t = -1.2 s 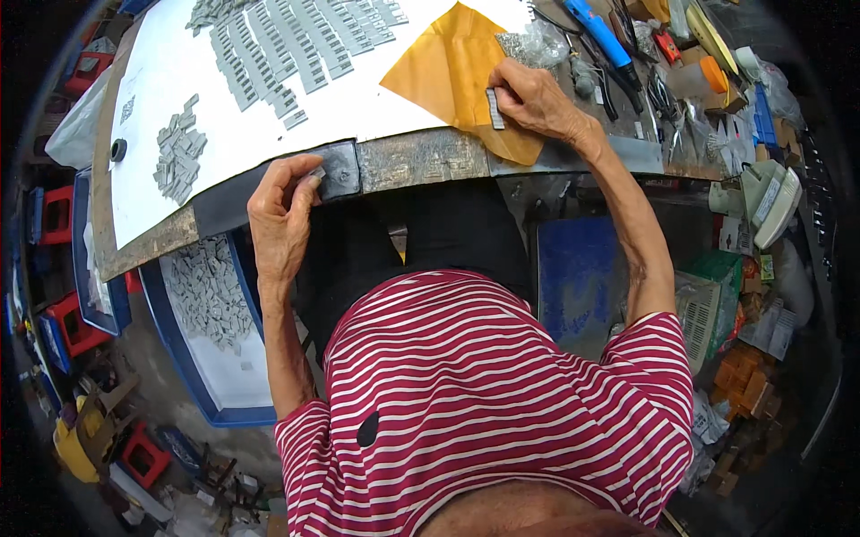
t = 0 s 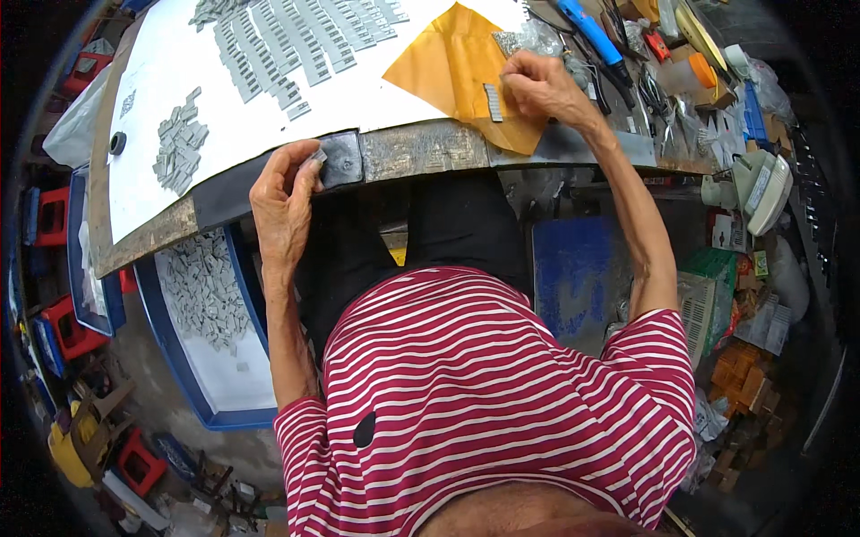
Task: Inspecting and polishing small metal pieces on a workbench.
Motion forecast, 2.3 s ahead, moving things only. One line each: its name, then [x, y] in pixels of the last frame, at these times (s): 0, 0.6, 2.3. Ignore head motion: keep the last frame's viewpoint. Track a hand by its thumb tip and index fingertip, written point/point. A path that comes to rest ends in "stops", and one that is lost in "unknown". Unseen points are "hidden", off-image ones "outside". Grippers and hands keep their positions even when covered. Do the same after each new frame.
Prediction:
small flat grey metal piece: [318, 157] [316, 151] [348, 138]
tiny metal pin: hidden [507, 83] [360, 129]
left hand: [315, 164]/[320, 148] [313, 159]/[313, 144] [346, 141]/[355, 127]
right hand: [508, 79]/[510, 82] [514, 81]/[509, 87] [371, 126]/[364, 123]

